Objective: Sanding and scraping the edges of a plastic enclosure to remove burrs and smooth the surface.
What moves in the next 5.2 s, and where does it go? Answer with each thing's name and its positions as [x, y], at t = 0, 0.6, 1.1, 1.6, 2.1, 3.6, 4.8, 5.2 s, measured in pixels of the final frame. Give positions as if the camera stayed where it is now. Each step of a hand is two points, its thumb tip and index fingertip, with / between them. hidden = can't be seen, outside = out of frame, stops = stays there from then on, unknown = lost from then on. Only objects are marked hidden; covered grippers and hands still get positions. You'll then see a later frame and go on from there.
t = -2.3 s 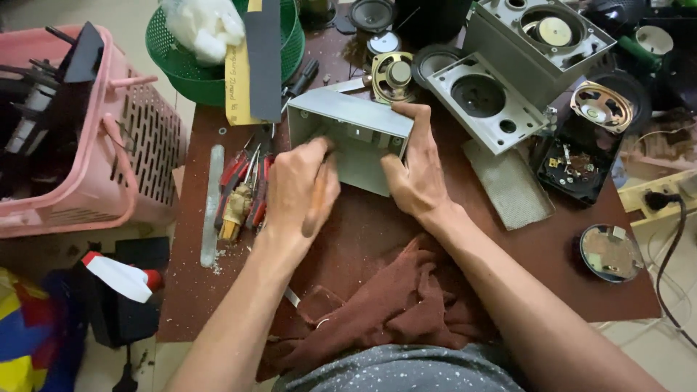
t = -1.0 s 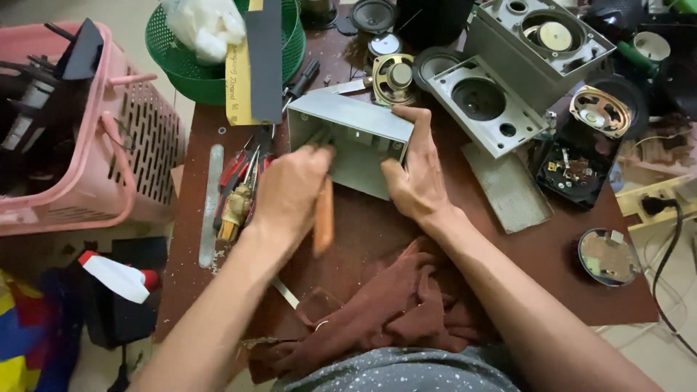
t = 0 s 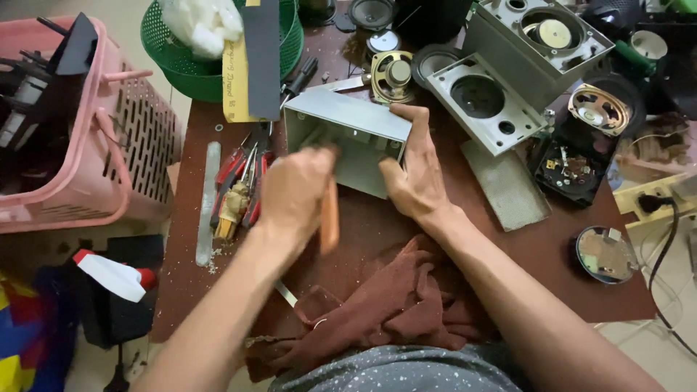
wooden-handled scraping knife: [329, 191] [339, 189] [322, 152] [310, 171] [324, 178] [329, 188] [325, 184] [330, 177]
left hand: [318, 185]/[325, 174] [329, 181]/[337, 169] [342, 152]/[345, 147] [330, 152]/[336, 149] [326, 158]/[326, 150] [335, 162]/[330, 158] [333, 158]/[330, 154] [330, 156]/[327, 149]

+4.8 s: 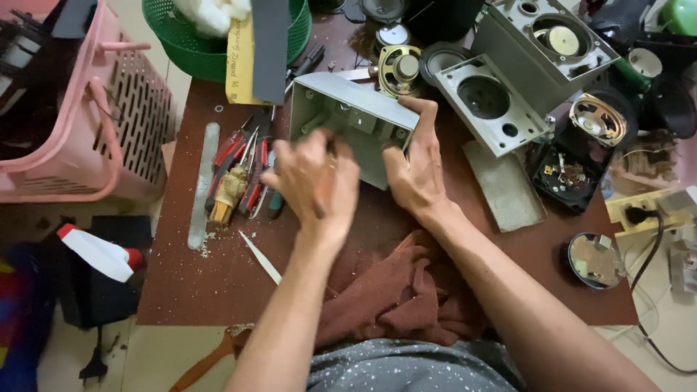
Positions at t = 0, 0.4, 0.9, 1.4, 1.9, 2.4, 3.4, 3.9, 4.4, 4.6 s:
wooden-handled scraping knife: [326, 174] [331, 167] [345, 170] [341, 176] [353, 181] [347, 179] [367, 182] [340, 175] [348, 172] [365, 184]
left hand: [336, 148]/[333, 145] [333, 146]/[330, 139] [356, 152]/[351, 154] [345, 154]/[340, 149] [359, 167]/[356, 164] [346, 158]/[347, 158] [362, 171]/[360, 161] [335, 152]/[330, 146] [349, 164]/[344, 161] [363, 174]/[360, 162]
right hand: [388, 150]/[400, 103] [389, 148]/[402, 103] [388, 149]/[400, 101] [388, 148]/[401, 102] [385, 150]/[398, 104] [384, 149]/[398, 103] [378, 140]/[396, 103] stops

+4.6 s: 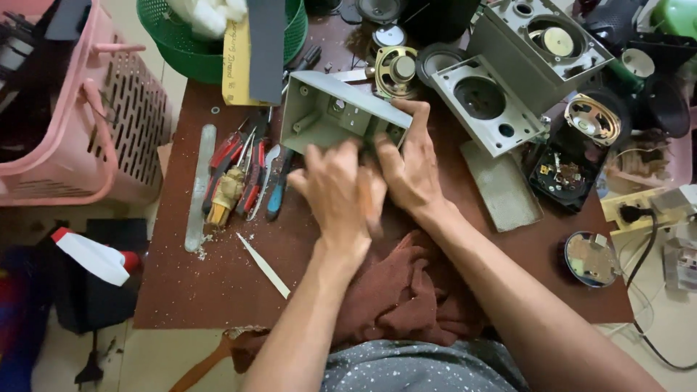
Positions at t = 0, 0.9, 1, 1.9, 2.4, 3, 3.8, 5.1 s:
wooden-handled scraping knife: [365, 184] [326, 171] [357, 182] [352, 184] [352, 187] [373, 195] [340, 188] [354, 181]
left hand: [363, 175]/[360, 163] [337, 158]/[336, 150] [356, 170]/[354, 160] [353, 161]/[349, 153] [360, 168]/[352, 155] [368, 180]/[364, 168] [346, 155]/[348, 153] [351, 155]/[348, 155]
right hand: [377, 139]/[395, 105] [379, 132]/[392, 105] [379, 133]/[392, 106] [381, 132]/[394, 105] [385, 143]/[400, 106] [391, 145]/[400, 109] [386, 144]/[401, 108] [383, 149]/[397, 111]

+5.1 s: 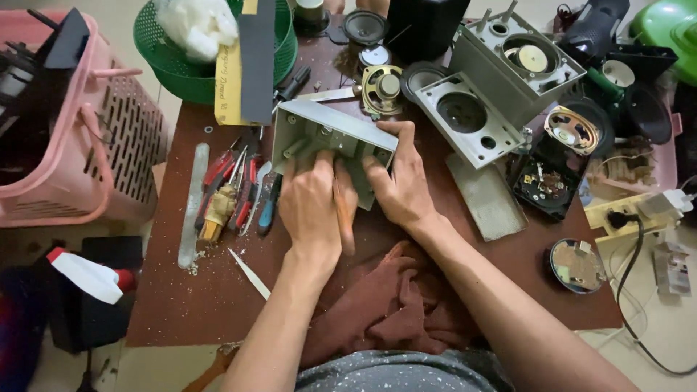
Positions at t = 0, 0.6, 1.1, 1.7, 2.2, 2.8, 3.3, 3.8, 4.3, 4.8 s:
wooden-handled scraping knife: [341, 196] [332, 202] [350, 213] [338, 206] [352, 214] [348, 215] [332, 206] [333, 208] [329, 204] [316, 200]
left hand: [336, 171]/[334, 171] [330, 178]/[328, 178] [347, 194]/[347, 181] [333, 183]/[329, 184] [351, 193]/[350, 184] [346, 186]/[344, 182] [330, 179]/[329, 173] [348, 185]/[344, 180] [335, 175]/[331, 173] [318, 170]/[318, 169]

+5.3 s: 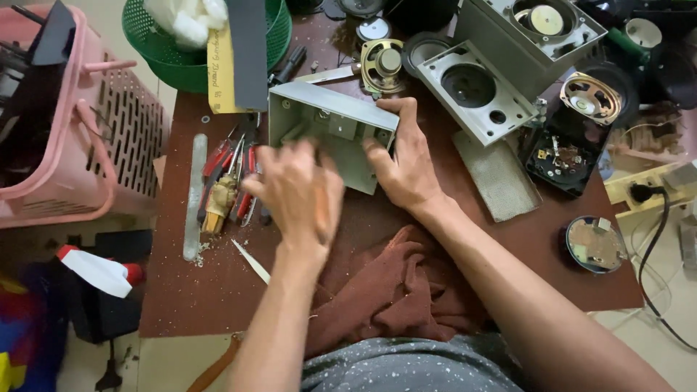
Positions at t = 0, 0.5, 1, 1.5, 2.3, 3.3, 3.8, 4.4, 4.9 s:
wooden-handled scraping knife: [320, 188] [336, 199] [338, 200] [311, 181] [341, 196] [346, 193] [335, 191] [333, 190] [344, 197]
left hand: [318, 162]/[314, 157] [339, 170]/[337, 163] [332, 171]/[334, 163] [316, 154]/[315, 155] [349, 165]/[348, 161] [348, 168]/[346, 163] [328, 171]/[331, 161] [329, 165]/[330, 160] [338, 172]/[342, 159]

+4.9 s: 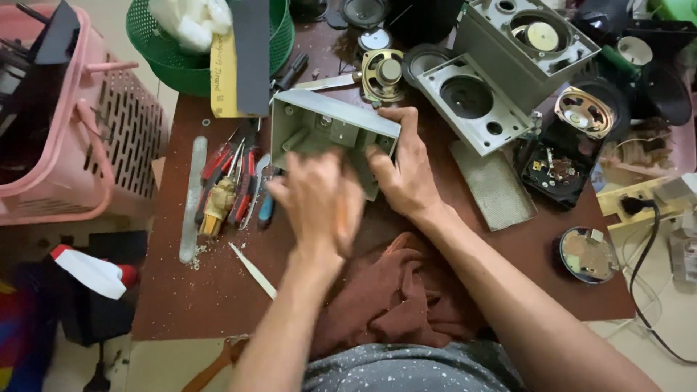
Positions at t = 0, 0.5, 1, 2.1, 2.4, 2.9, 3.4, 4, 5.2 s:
grey plastic speaker enclosure: [334, 139] [333, 139] [333, 141] [333, 140] [331, 140] [337, 124] [328, 130] [328, 131] [327, 136]
wooden-handled scraping knife: [342, 203] [345, 204] [324, 193] [333, 205] [349, 209] [266, 254] [277, 224] [314, 239] [264, 210]
left hand: [336, 177]/[341, 165] [340, 178]/[344, 174] [327, 169]/[326, 162] [333, 176]/[342, 162] [345, 188]/[341, 172] [278, 183]/[273, 175] [325, 151]/[325, 147] [354, 171]/[355, 166] [298, 142]/[301, 137]
right hand: [370, 151]/[383, 114] [368, 150]/[381, 114] [367, 151]/[381, 114] [368, 150]/[381, 113] [366, 153]/[380, 113] [356, 160]/[391, 88] [358, 177]/[381, 97] stops

